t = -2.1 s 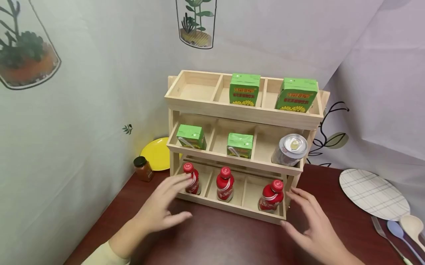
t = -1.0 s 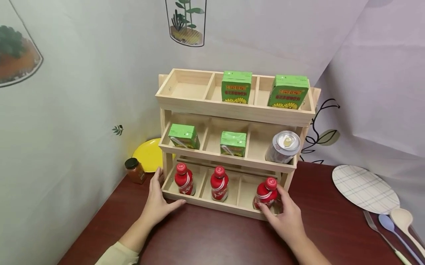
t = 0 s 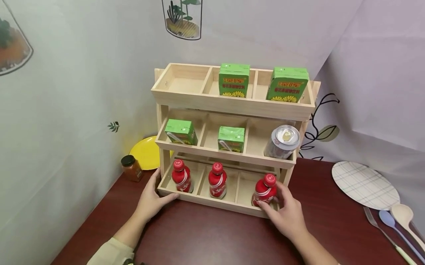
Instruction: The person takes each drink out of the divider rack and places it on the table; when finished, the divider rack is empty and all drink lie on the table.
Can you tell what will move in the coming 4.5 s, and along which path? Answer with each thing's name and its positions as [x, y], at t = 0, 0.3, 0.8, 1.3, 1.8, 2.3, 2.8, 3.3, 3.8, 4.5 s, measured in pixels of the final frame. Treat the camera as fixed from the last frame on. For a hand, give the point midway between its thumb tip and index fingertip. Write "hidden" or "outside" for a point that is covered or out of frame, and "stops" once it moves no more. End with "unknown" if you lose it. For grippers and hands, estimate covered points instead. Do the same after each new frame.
red drink bottle: [264, 191] [268, 189] [289, 180] [309, 182] [304, 182] [303, 176] [301, 170] [302, 159] [302, 151] [302, 150]
right hand: [264, 194] [267, 192] [291, 184] [314, 182] [308, 183] [306, 179] [304, 173] [301, 161] [298, 157] [298, 161]

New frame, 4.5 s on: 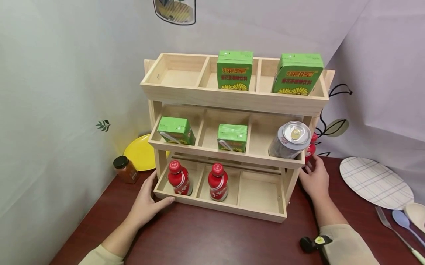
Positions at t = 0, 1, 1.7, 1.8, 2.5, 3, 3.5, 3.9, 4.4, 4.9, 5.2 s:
right hand: [304, 159] [307, 173] [302, 198] [302, 202] [281, 215] [277, 211] [259, 206] [243, 204] [228, 196] [219, 188] [217, 187]

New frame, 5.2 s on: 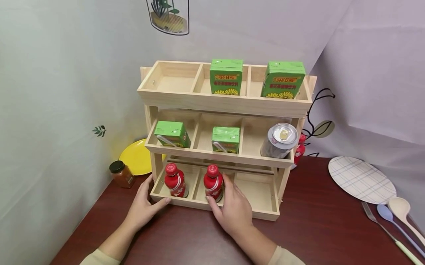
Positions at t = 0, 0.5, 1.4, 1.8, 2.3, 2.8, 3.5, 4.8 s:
red drink bottle: [213, 183] [214, 183] [220, 188] [221, 190] [230, 195] [242, 198] [265, 200] [310, 196]
right hand: [212, 188] [214, 187] [219, 189] [220, 191] [228, 197] [239, 200] [263, 202] [312, 200]

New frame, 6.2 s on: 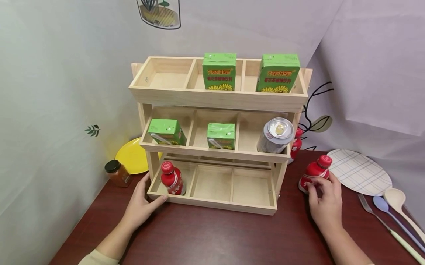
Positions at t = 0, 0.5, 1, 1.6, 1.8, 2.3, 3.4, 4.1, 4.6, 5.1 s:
red drink bottle: [315, 174] [316, 166] [314, 155] [311, 145] [311, 143] [316, 143] [321, 144] [320, 148] stops
right hand: [312, 184] [306, 178] [299, 166] [292, 156] [292, 155] [297, 155] [305, 156] [303, 170] [299, 184] [294, 197]

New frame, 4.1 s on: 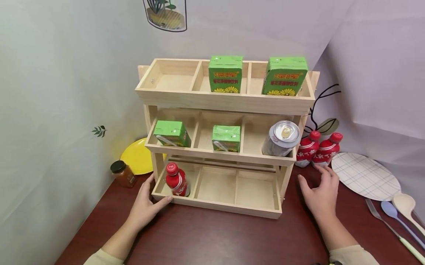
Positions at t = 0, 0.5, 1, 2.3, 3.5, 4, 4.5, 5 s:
right hand: [309, 173] [304, 187] [299, 200] [247, 213] [200, 205] [187, 195] [177, 188] [175, 184]

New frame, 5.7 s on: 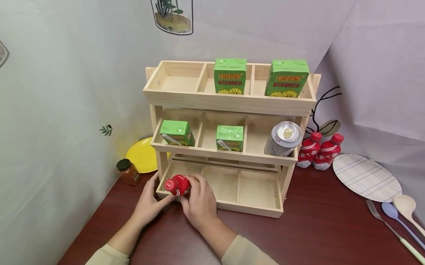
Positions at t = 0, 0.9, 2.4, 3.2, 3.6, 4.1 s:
red drink bottle: [178, 185] [190, 198] [234, 219] [251, 226] [270, 226] [301, 229]
right hand: [180, 187] [190, 198] [230, 222] [244, 231] [263, 233] [294, 235]

